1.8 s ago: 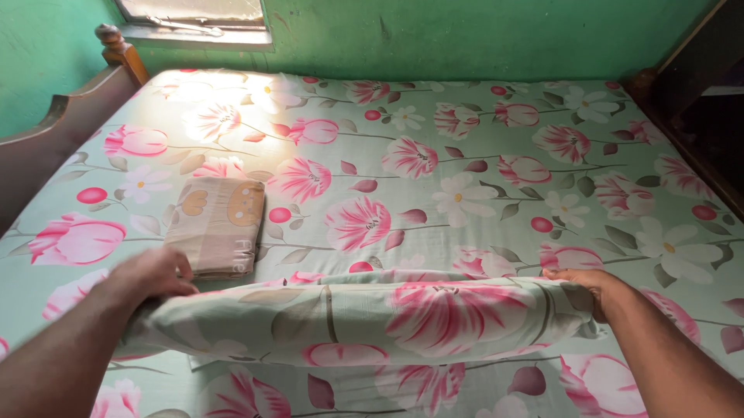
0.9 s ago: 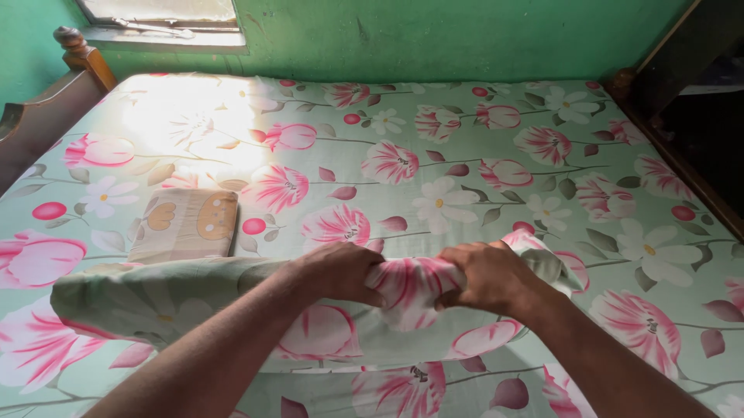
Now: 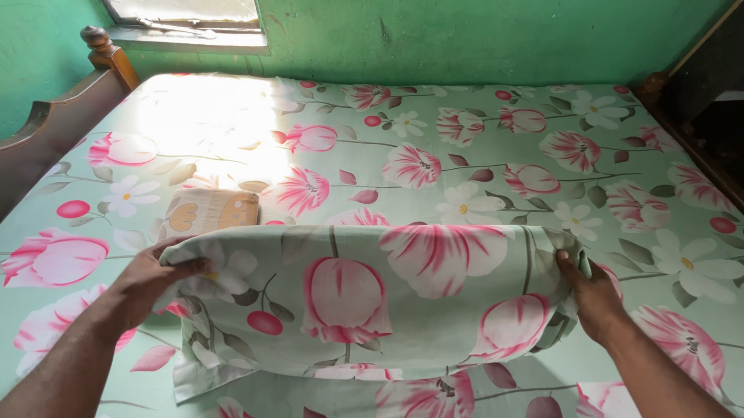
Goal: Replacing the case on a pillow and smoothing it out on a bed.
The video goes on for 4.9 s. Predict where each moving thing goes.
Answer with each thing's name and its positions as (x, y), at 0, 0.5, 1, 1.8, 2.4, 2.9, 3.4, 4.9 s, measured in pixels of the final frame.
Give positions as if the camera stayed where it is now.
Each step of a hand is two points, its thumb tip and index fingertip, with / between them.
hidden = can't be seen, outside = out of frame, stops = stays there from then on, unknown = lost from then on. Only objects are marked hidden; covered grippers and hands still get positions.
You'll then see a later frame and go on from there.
pillow in green floral pillowcase: (378, 300) (386, 308) (399, 329) (397, 334) (391, 349) (384, 350) (382, 331) (343, 308)
left hand: (205, 265)/(207, 244) (243, 224)/(238, 232) (261, 270)/(261, 272) (380, 279)/(374, 264) (328, 281)/(319, 264) (294, 285)/(273, 267) (273, 276)/(247, 261) (254, 257)/(268, 260)
right hand: (562, 257)/(554, 258) (537, 242)/(556, 266) (530, 280)/(542, 300) (446, 289)/(458, 266) (445, 292)/(462, 268) (449, 284)/(472, 261) (417, 272)/(440, 261) (251, 243)/(258, 228)

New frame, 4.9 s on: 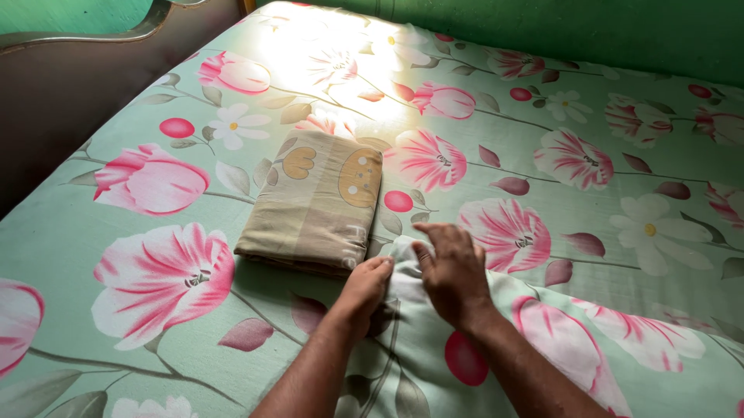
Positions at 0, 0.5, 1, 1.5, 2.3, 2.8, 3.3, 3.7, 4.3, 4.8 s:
pillow in green floral pillowcase: (535, 366) (540, 382) outside outside outside outside outside outside outside outside
left hand: (394, 256)/(405, 262) (370, 307)/(359, 305) (371, 361)/(362, 386) (337, 408)/outside (372, 344)/(361, 329) (360, 360)/(362, 348) outside outside outside outside/(393, 368)
right hand: (417, 243)/(422, 224) (383, 290)/(384, 269) (371, 327)/(387, 283) (376, 335)/(389, 298) (383, 331)/(389, 298) (368, 347)/(379, 303) (370, 345)/(382, 299) (371, 348)/(383, 299) (372, 357)/(388, 303) (515, 352)/(538, 311)

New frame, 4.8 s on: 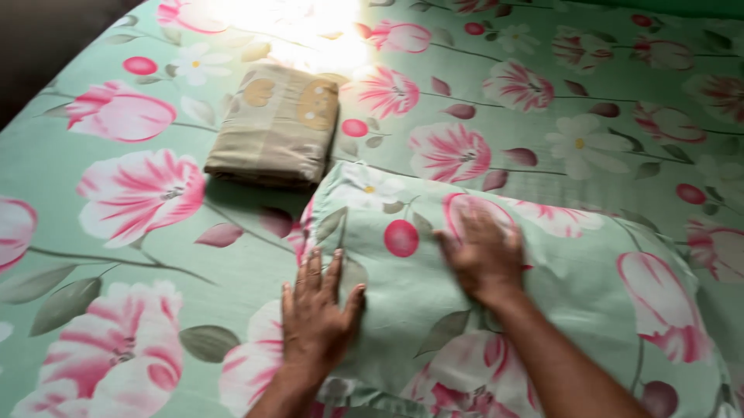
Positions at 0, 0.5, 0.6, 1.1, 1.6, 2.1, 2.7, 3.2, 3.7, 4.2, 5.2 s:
pillow in green floral pillowcase: (494, 302) (508, 303) (507, 302) (501, 300) (513, 304) (506, 299) (512, 303) (513, 313) (517, 310) (504, 315) (498, 312)
left hand: (362, 289)/(335, 250) (432, 254)/(417, 219) (427, 256)/(404, 217) (534, 280)/(516, 233) (455, 236)/(442, 210) (581, 283)/(563, 234) (578, 285)/(564, 237) (575, 287)/(561, 240) (619, 410)/(622, 352) outside (590, 383)/(577, 394)
right hand: (436, 235)/(460, 206) (431, 285)/(428, 249) (494, 264)/(493, 243) (535, 259)/(557, 228) (654, 267)/(687, 249) (734, 341)/(735, 343) outside outside outside outside outside/(712, 405)

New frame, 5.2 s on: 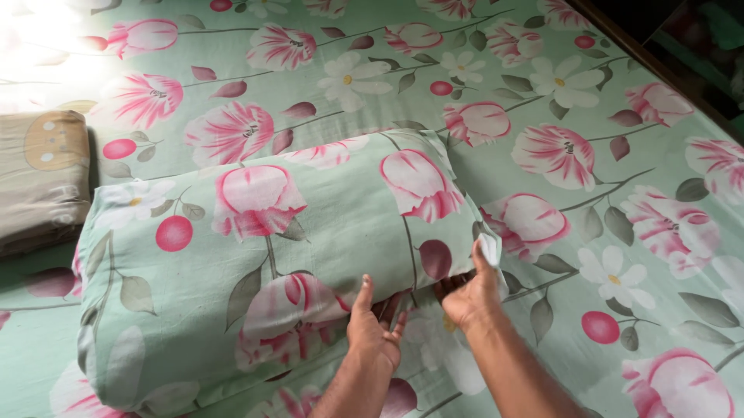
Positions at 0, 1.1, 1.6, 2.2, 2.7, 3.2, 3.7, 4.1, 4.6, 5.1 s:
pillow in green floral pillowcase: (285, 258) (289, 242) (278, 235) (281, 228) (280, 239) (283, 245) (280, 234) (276, 229) (277, 238) (215, 210)
left hand: (365, 276)/(375, 288) (238, 315)/(260, 322) (117, 343)/(152, 358) (115, 340)/(61, 383) (113, 295)/(73, 311) (102, 297)/(98, 332) (109, 288)/(90, 325) (108, 291)/(104, 349) (119, 310)/(123, 322) (6, 337)/(3, 323)
right hand: (480, 240)/(460, 245) (376, 258)/(339, 276) (342, 259)/(331, 274) (365, 251)/(398, 256) (446, 211)/(472, 228) (448, 195)/(465, 200) (435, 183)/(453, 204) (426, 185)/(435, 227) (420, 213)/(416, 234) (390, 187)/(391, 172)

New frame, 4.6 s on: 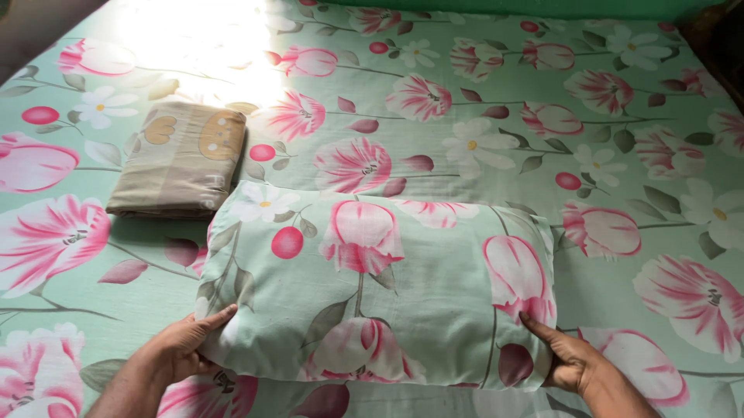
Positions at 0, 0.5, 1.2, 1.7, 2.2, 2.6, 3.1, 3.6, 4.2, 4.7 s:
pillow in green floral pillowcase: (374, 288) (337, 254) outside outside outside outside outside outside outside outside
left hand: (232, 307)/(228, 313) (159, 307)/(158, 290) outside unknown
right hand: (523, 316)/(510, 333) (507, 288)/(510, 269) (71, 180)/(91, 159) outside (14, 197)/(48, 170) outside/(54, 246) outside/(57, 268) outside/(52, 274) outside/(47, 283) outside/(52, 288)

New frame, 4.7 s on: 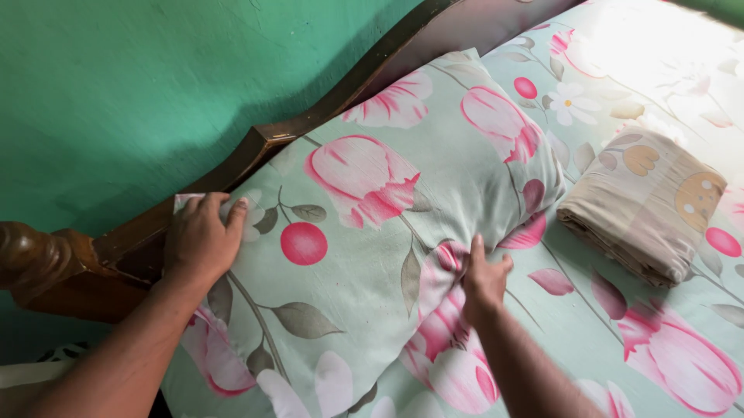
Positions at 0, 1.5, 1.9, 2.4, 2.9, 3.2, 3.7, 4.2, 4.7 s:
pillow in green floral pillowcase: (366, 232) (371, 230) (382, 203) (409, 177) (416, 183) (410, 183) (386, 203) (380, 224) (387, 227)
left hand: (243, 201)/(224, 196) (386, 181)/(369, 147) (452, 140)/(436, 104) (495, 113)/(485, 78) (489, 112)/(477, 85) (474, 120)/(463, 89) (361, 185)/(334, 154) (338, 246)/(297, 212) (337, 234)/(299, 202)
right hand: (473, 238)/(497, 257) (493, 244)/(500, 259) (531, 177)/(555, 189) (543, 155)/(551, 172) (543, 154)/(545, 164) (532, 155)/(559, 150) (401, 203)/(429, 157) (349, 249)/(373, 187) (348, 248)/(373, 190)

